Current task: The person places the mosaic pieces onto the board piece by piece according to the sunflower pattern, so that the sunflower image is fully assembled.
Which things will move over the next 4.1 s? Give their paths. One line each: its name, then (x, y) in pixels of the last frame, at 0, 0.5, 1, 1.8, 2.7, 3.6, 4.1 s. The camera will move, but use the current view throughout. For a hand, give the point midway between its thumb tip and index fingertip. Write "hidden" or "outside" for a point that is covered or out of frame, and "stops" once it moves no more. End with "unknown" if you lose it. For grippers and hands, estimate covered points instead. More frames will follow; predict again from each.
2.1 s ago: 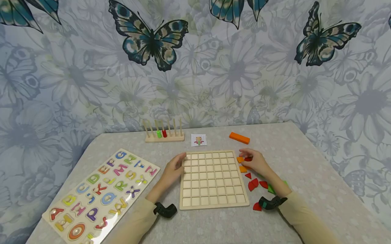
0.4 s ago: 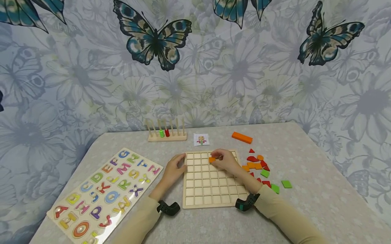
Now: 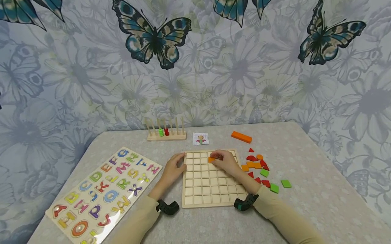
red triangle tile: (250, 150) (250, 150) (251, 150) (251, 150) (228, 153) (218, 159) (218, 160)
right hand: (205, 159) (209, 153) (230, 143) (245, 147) (221, 152) (211, 157) (214, 155)

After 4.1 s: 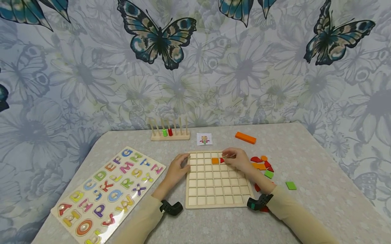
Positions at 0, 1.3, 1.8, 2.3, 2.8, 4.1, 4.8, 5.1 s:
red triangle tile: (266, 164) (266, 164) (266, 164) (267, 164) (261, 165) (208, 160) stops
right hand: (218, 156) (263, 165) (265, 165) (266, 165) (256, 162) (203, 158) stops

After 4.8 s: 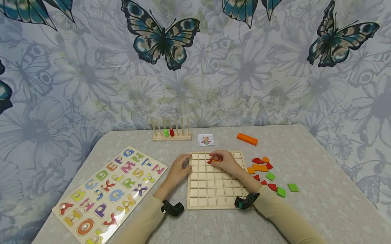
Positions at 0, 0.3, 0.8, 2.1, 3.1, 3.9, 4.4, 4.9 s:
red quarter-circle tile: (266, 210) (266, 210) (266, 210) (266, 210) (265, 197) (262, 189) stops
red triangle tile: (257, 177) (257, 177) (257, 177) (257, 177) (257, 177) (257, 177) (258, 176) (243, 169)
right hand: (206, 159) (205, 159) (204, 160) (254, 179) (257, 196) (252, 174) (252, 173) (238, 168)

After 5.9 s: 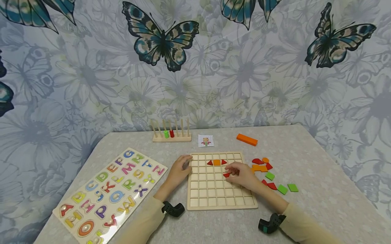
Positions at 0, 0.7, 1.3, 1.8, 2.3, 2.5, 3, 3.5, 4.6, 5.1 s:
orange round tile: (266, 159) (266, 159) (266, 160) (266, 160) (265, 158) (259, 158) (230, 163) (219, 168) stops
right hand: (220, 174) (220, 173) (249, 159) (258, 157) (257, 156) (251, 156) (222, 161) (212, 166) (234, 166) (249, 169)

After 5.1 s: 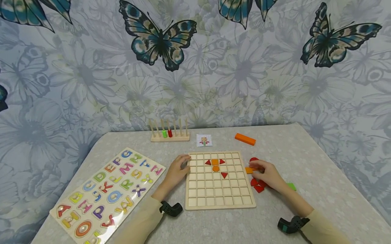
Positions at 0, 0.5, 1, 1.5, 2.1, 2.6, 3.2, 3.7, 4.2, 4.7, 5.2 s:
orange square tile: (249, 170) (249, 170) (243, 168) (224, 168) stops
orange square tile: (253, 167) (253, 167) (253, 167) (253, 167) (253, 167) (253, 167) (255, 168) (251, 166) (224, 165) (209, 167) (208, 169)
right hand: (244, 169) (245, 168) (238, 166) (219, 166) (220, 166) (245, 165) (250, 167) (246, 164) (218, 163) (204, 167) (202, 168)

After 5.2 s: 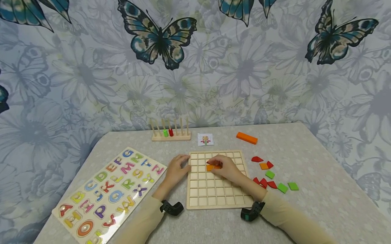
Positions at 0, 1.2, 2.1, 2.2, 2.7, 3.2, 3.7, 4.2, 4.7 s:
orange square tile: (264, 166) hidden (263, 165) (262, 164) (238, 166) (219, 175) stops
right hand: (204, 167) (236, 161) (258, 163) (257, 163) (233, 165) (214, 173) (214, 173) (232, 162) (252, 157)

